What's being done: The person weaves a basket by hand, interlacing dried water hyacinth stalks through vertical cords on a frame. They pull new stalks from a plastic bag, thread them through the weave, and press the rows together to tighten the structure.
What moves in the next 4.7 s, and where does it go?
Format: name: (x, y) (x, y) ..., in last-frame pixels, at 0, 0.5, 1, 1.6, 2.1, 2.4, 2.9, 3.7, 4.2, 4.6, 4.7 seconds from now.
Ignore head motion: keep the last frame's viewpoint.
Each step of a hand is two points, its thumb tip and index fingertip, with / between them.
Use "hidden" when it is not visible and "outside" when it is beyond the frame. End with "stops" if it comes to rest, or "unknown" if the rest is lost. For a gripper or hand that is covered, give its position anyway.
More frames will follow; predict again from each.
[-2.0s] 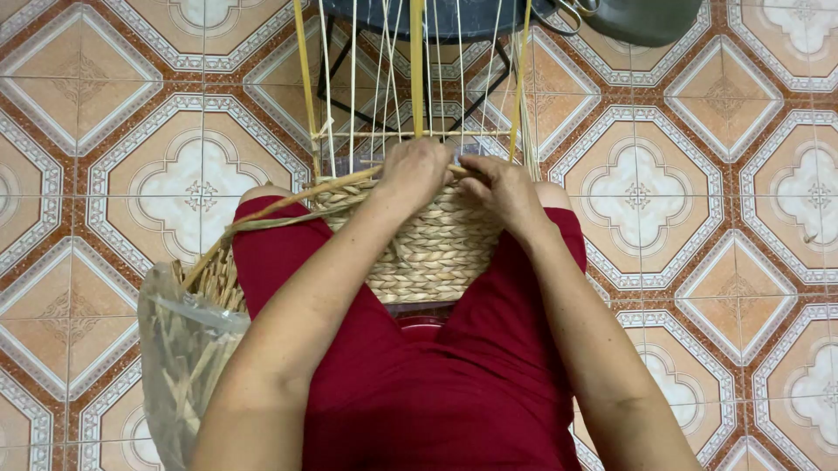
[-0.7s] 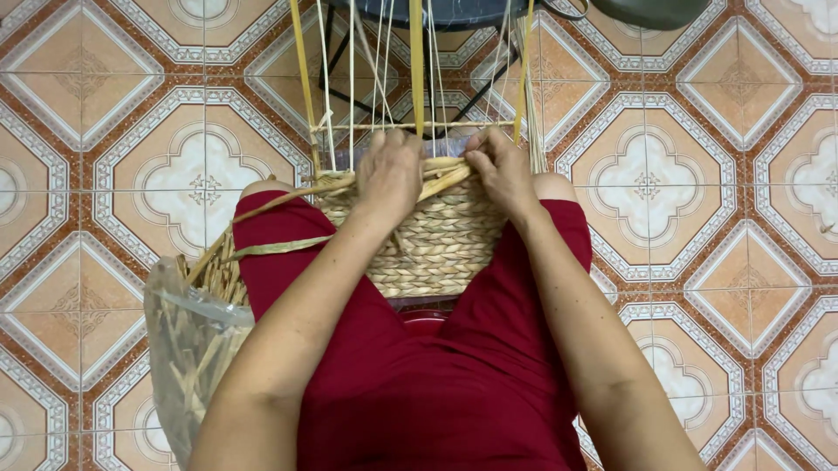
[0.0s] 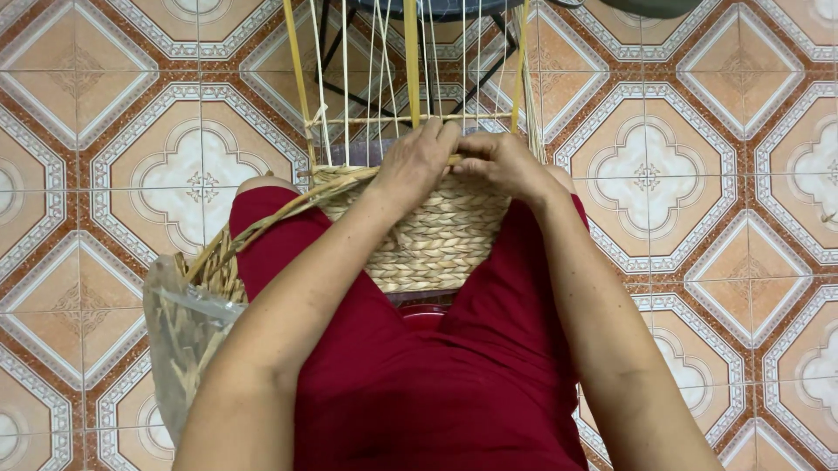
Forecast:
greenish dried hyacinth stalk: (301, 200) (321, 138) (343, 113) (308, 209) (300, 215) (300, 190) (298, 215) (306, 219) (304, 170) (331, 139) (335, 140)
brown dried hyacinth stalk: (334, 183) (333, 149) (336, 133) (288, 214) (299, 180) (360, 74) (452, 93) (355, 145) (274, 163) (404, 187) (406, 185)
left hand: (446, 159)/(447, 139) (441, 153)/(432, 161) (447, 135)/(451, 141) (412, 160)/(408, 145) (415, 167)/(413, 161) (429, 158)/(422, 153) (435, 162)/(442, 150) (410, 180)/(404, 161) (412, 148)/(409, 136) (410, 185)/(406, 185) (408, 177)/(406, 182)
right hand: (456, 169)/(447, 148) (454, 147)/(458, 145) (464, 144)/(461, 140) (449, 151)/(446, 145) (442, 160)/(439, 141) (439, 146)/(440, 146) (438, 144)/(436, 145) (432, 150)/(432, 137) (421, 152)/(420, 147) (423, 148)/(432, 134) (425, 148)/(429, 141)

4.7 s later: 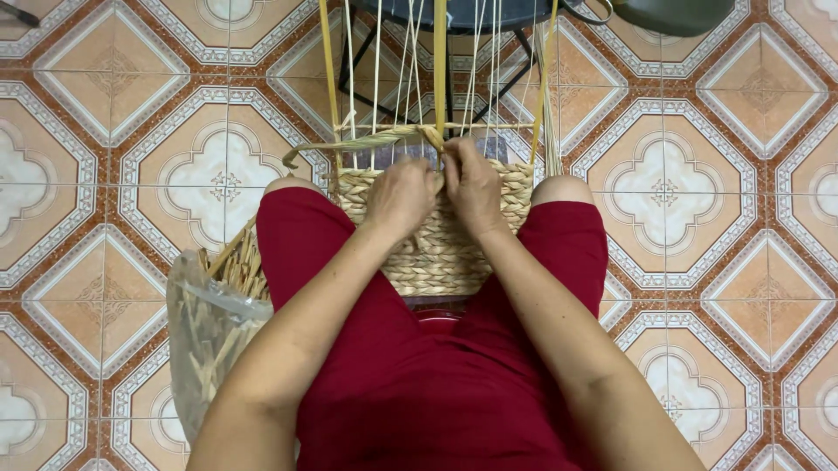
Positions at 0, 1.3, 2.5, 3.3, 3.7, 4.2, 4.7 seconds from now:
greenish dried hyacinth stalk: (360, 143) (364, 135) (508, 155) (324, 170) (315, 186) (298, 182) (319, 179)
brown dried hyacinth stalk: (429, 187) (348, 256) (392, 235) (392, 235) (411, 209) (404, 156) (404, 81)
left hand: (428, 181)/(426, 186) (421, 149)/(413, 153) (387, 156)/(387, 161) (232, 137)/(264, 145) (429, 200)/(402, 170) (408, 158)/(400, 143) (414, 136)/(420, 141)
right hand: (447, 153)/(451, 146) (434, 129)/(434, 121) (466, 152)/(470, 144) (489, 137)/(486, 131) (461, 151)/(455, 147) (423, 167)/(419, 152) (436, 152)/(434, 149)

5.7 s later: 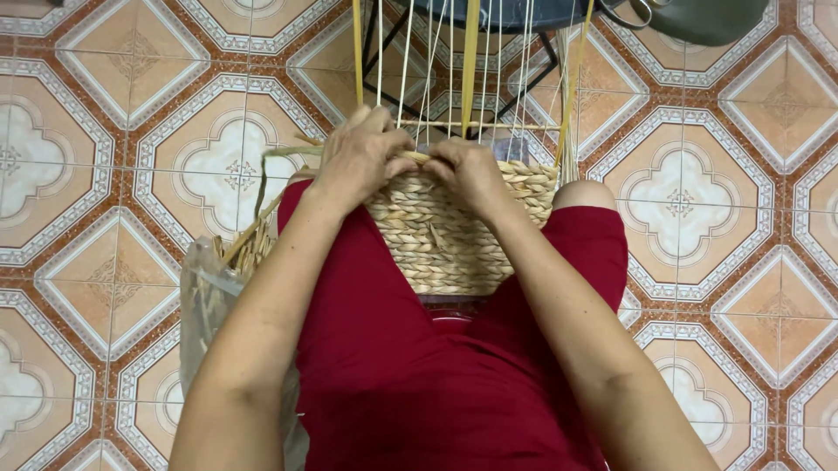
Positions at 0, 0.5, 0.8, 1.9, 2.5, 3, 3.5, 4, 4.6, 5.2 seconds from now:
greenish dried hyacinth stalk: (304, 150) (387, 104) (343, 125) (303, 137) (299, 164) (328, 157) (316, 188) (304, 186) (368, 81) (299, 133)
brown dried hyacinth stalk: (406, 156) (347, 158) (394, 187) (320, 163) (394, 163) (376, 113) (343, 133) (319, 162) (322, 141) (337, 186)
left hand: (412, 162)/(406, 144) (427, 138)/(424, 150) (393, 127)/(409, 137) (398, 181)/(399, 167) (383, 169)/(378, 159) (413, 151)/(407, 156) (397, 132)/(410, 125) (394, 186)/(398, 160) (395, 136)/(402, 144) (409, 181)/(377, 126)
right hand: (424, 165)/(429, 158) (445, 148)/(443, 147) (436, 147)/(432, 151) (424, 148)/(433, 141) (426, 155)/(425, 151) (421, 148)/(426, 150) (413, 153)/(405, 142) (426, 133)/(431, 132) (412, 148)/(414, 143) (408, 163)/(393, 153)

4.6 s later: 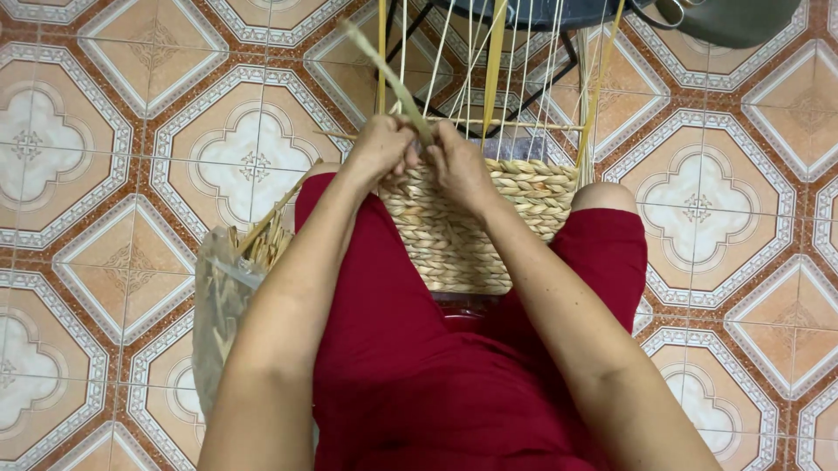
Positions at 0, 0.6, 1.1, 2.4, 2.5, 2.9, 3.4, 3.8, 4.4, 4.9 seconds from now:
partly woven basket on frame: (463, 216) (465, 220) (467, 217) (482, 213) (485, 213) (485, 211) (485, 212) (486, 210) (486, 209) (492, 208)
greenish dried hyacinth stalk: (390, 76) (318, 126) (307, 162) (380, 168) (362, 168) (356, 166) (356, 168) (382, 167) (391, 169) (390, 166)
brown dried hyacinth stalk: (343, 135) (358, 181) (391, 156) (374, 155) (361, 156) (355, 155) (355, 158) (379, 155) hidden hidden
pale dried hyacinth stalk: hidden hidden hidden hidden hidden (263, 251) (215, 186) (377, 140) (287, 191) (283, 188)
left hand: (414, 131)/(421, 140) (428, 177)/(398, 121) (390, 162)/(379, 154) (365, 157)/(360, 160) (317, 142)/(316, 124) (301, 264)/(290, 260) (212, 174)/(221, 165) (368, 153)/(374, 134) (394, 160)/(395, 151) (388, 154)/(387, 143)
right hand: (431, 144)/(433, 139) (426, 160)/(411, 149) (417, 133)/(428, 135) (399, 141)/(399, 142) (401, 141)/(403, 143) (398, 141)/(400, 139) (399, 142)/(401, 141) (401, 145)/(403, 141) (411, 169)/(416, 167) (401, 137)/(407, 138)

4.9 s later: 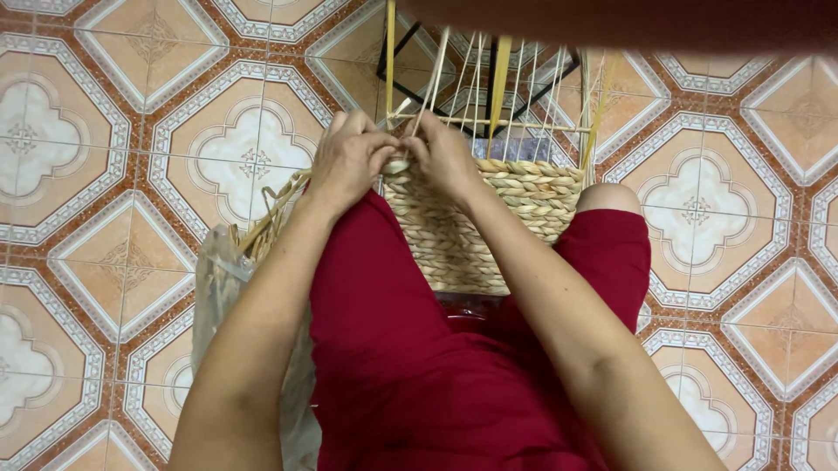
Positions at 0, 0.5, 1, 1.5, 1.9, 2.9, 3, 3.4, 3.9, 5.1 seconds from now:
partly woven basket on frame: (498, 209) (488, 206) (490, 209) (486, 211) (484, 212) (485, 210) (483, 209) (471, 216) (482, 211) (494, 211)
greenish dried hyacinth stalk: (395, 166) (374, 153) (351, 139) (338, 119) (399, 85) (361, 110) (327, 115) (296, 134) (272, 127) (325, 125)
pale dried hyacinth stalk: (288, 187) (275, 192) (342, 155) (289, 195) (292, 195) (337, 173) (337, 173) (337, 173) (325, 165) (387, 160)
left hand: (394, 154)/(393, 143) (385, 165)/(382, 141) (346, 147)/(334, 138) (387, 158)/(374, 150) (372, 132)/(379, 122) (331, 113)/(334, 118) (296, 119)/(303, 122) (338, 177)/(349, 193) (378, 159)/(379, 156) (388, 150)/(392, 146)
right hand: (406, 137)/(412, 138) (412, 119)/(413, 125) (395, 148)/(402, 152) (402, 141)/(406, 138) (405, 172)/(396, 147) (441, 118)/(428, 111) (425, 109)/(419, 101) (369, 134)/(372, 134) (376, 134)/(373, 137) (419, 141)/(416, 135)

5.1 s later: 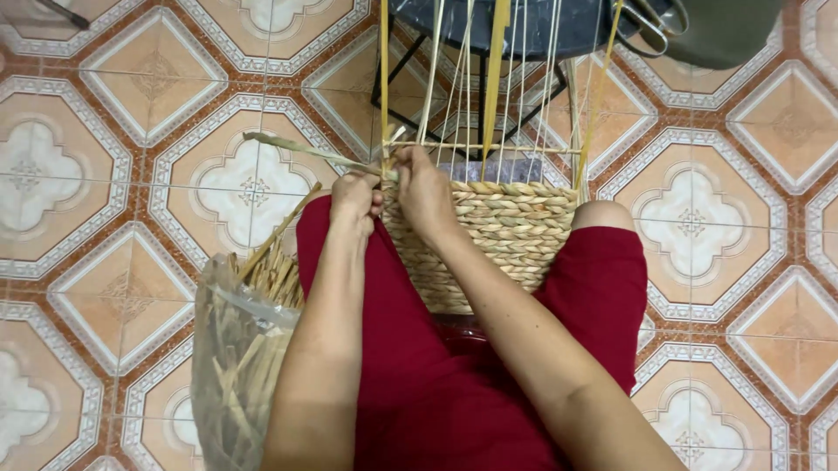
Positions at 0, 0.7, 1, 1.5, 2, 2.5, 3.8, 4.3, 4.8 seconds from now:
greenish dried hyacinth stalk: (314, 152) (290, 179) (301, 168) (376, 217) (328, 157) (421, 82) (405, 193) (433, 201) (456, 210)
pale dried hyacinth stalk: (377, 183) (408, 145) (384, 159) (429, 127) (384, 271) (381, 256) (414, 130) (445, 156) (491, 180)
left hand: (377, 173)/(381, 170) (379, 171)/(386, 171) (375, 174)/(375, 171) (388, 177)/(393, 172) (385, 164)/(392, 171) (397, 168)/(404, 170) (398, 157)/(402, 159) (422, 170)/(429, 169) (389, 157)/(391, 157)
right hand: (405, 164)/(402, 159) (395, 166)/(409, 156) (387, 192)/(385, 181) (445, 216)/(435, 212) (427, 161)/(415, 158) (414, 160)/(414, 154) (427, 170)/(423, 171) (467, 174)/(472, 164) (525, 176)/(537, 162)

